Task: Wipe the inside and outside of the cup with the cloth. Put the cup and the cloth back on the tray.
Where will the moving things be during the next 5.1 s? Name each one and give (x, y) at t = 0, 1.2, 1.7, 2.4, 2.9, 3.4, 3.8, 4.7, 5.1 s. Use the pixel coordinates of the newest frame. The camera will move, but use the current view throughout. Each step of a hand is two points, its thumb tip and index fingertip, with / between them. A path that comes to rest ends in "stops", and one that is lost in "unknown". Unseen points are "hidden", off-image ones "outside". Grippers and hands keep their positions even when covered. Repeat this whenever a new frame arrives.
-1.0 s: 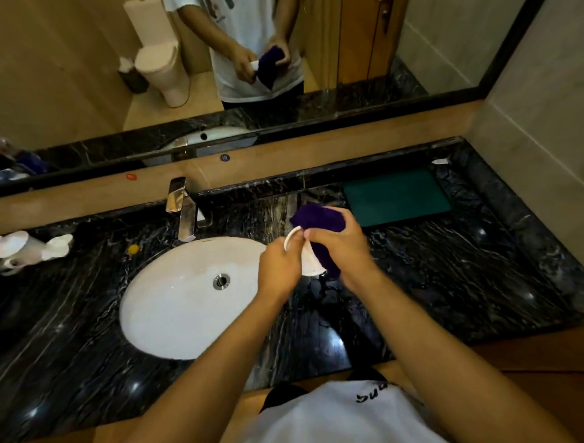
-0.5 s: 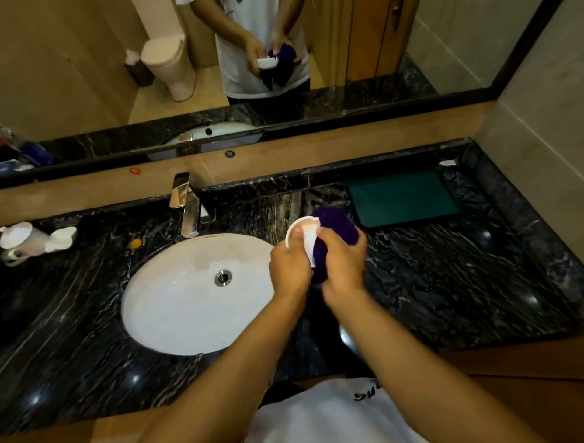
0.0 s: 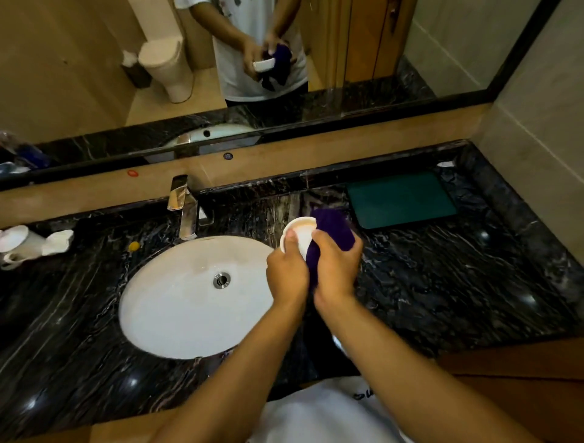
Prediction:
small white ceramic cup: (302, 238) (314, 248) (288, 254) (300, 255) (302, 257) (298, 266) (318, 244) (337, 239) (377, 206)
purple cloth: (329, 236) (340, 242) (313, 264) (312, 244) (309, 246) (366, 245) (336, 246) (391, 257) (430, 209)
left hand: (290, 232)/(303, 251) (313, 254)/(319, 272) (279, 253)/(281, 256) (296, 238)/(308, 231) (298, 229)/(315, 237) (298, 247)/(301, 248) (310, 220)/(315, 243) (334, 227)/(339, 229) (372, 211)/(373, 205)
right hand: (306, 239)/(329, 227) (328, 239)/(340, 228) (305, 263)/(323, 255) (301, 246)/(314, 231) (297, 256)/(299, 237) (374, 222)/(370, 211) (340, 220)/(319, 220) (417, 236)/(394, 227) (432, 197)/(439, 185)

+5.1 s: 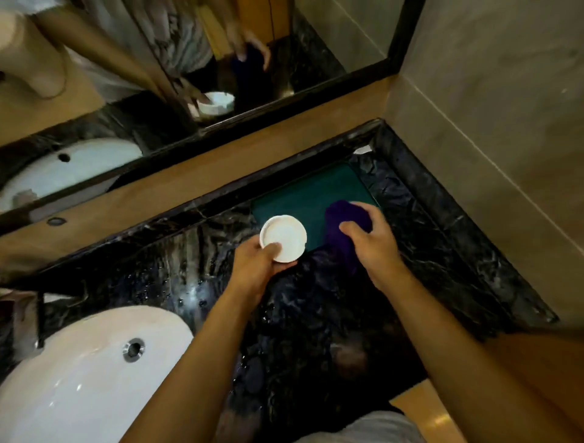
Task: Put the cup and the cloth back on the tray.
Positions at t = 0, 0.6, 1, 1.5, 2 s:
small white ceramic cup: (284, 238) (285, 221) (287, 216) stops
purple cloth: (345, 232) (337, 189) (344, 191) stops
left hand: (280, 248)/(280, 238) (283, 228)/(280, 226) (282, 224)/(286, 221) (275, 224)/(269, 223) (275, 222)/(269, 223)
right hand: (343, 220)/(349, 203) (330, 194)/(337, 176) (307, 210)/(300, 205) stops

